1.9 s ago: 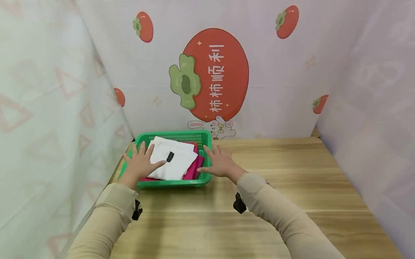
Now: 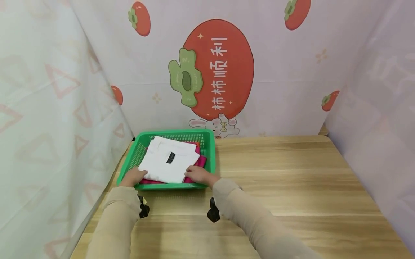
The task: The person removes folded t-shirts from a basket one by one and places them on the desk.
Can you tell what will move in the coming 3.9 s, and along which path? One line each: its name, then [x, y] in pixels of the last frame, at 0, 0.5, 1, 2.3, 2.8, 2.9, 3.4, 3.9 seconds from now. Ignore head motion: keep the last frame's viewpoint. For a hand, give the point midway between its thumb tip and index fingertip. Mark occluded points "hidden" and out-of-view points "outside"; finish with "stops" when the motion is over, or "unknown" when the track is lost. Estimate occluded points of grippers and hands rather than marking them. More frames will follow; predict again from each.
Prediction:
white folded t-shirt: [169, 160] [169, 160] [169, 160] [169, 159] [168, 157] [168, 156] [175, 150] [192, 149]
right hand: [184, 173] [184, 173] [185, 167] [181, 163] [184, 161] [184, 160] [194, 153] [211, 153]

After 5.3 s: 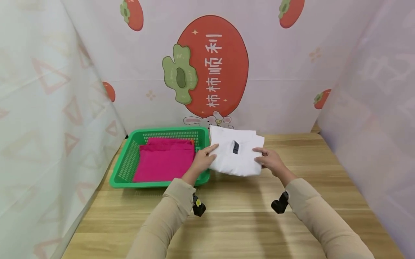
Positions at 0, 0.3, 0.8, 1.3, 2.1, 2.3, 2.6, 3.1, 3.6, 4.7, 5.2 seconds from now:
white folded t-shirt: [235, 151] [244, 155] [249, 160] [249, 167] [248, 162] stops
left hand: [218, 150] [228, 154] [233, 160] [230, 168] [230, 163] [229, 164] [228, 164] [230, 164] [220, 165] [176, 163] [155, 164]
right hand: [255, 155] [262, 159] [266, 162] [266, 169] [268, 164] [269, 164] [274, 166] [269, 159] [247, 157] [206, 158] [194, 162]

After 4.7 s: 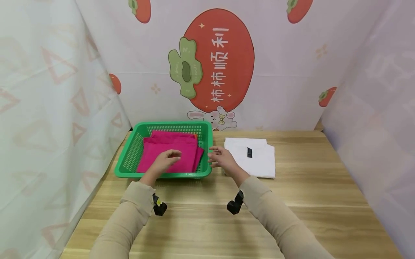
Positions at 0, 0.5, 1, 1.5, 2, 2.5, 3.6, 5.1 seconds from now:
magenta folded t-shirt: [169, 153] [169, 153] [169, 153] [170, 153] [170, 153] [170, 153] [171, 153] [175, 147]
left hand: [180, 156] [159, 156] [147, 160] [150, 162] [150, 163] [147, 162] [153, 155] [158, 146]
right hand: [209, 152] [198, 155] [187, 161] [185, 166] [185, 160] [187, 161] [187, 155] [195, 146]

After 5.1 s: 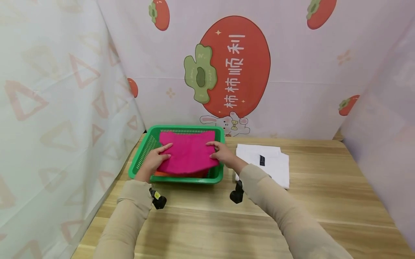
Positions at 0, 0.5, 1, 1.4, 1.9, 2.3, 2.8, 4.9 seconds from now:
magenta folded t-shirt: [187, 152] [199, 147] [216, 145] [233, 147] [261, 156] [281, 164] [299, 168] [316, 185]
left hand: [171, 149] [182, 145] [199, 142] [216, 144] [245, 153] [264, 160] [282, 163] [285, 177]
right hand: [207, 151] [220, 149] [238, 147] [257, 150] [284, 159] [305, 167] [326, 176] [341, 189]

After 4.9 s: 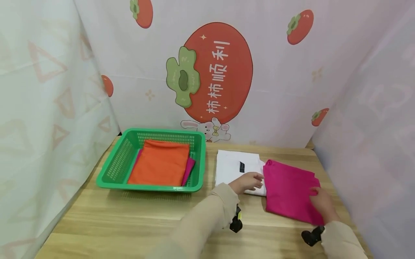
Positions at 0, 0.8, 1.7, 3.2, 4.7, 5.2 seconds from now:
left hand: [265, 183] [219, 165] [170, 158] [142, 164] [149, 161] [148, 154]
right hand: [314, 194] [240, 171] [197, 166] [178, 172] [180, 160] [180, 160]

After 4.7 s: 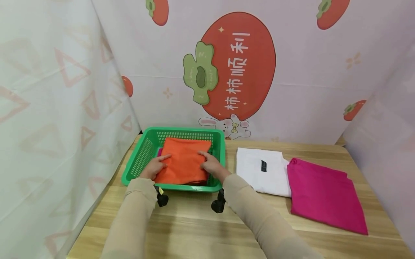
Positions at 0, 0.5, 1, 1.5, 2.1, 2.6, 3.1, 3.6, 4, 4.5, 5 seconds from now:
orange folded t-shirt: [184, 160] [181, 159] [182, 154] [188, 151] [201, 156] [231, 164] [266, 184] [273, 215] [258, 227] [255, 231] [254, 230]
left hand: [168, 160] [167, 154] [167, 147] [173, 141] [186, 142] [216, 149] [249, 169] [254, 199] [239, 218] [235, 226] [233, 228]
right hand: [199, 160] [199, 159] [203, 154] [211, 151] [226, 155] [258, 164] [296, 185] [301, 217] [285, 233] [282, 239] [279, 241]

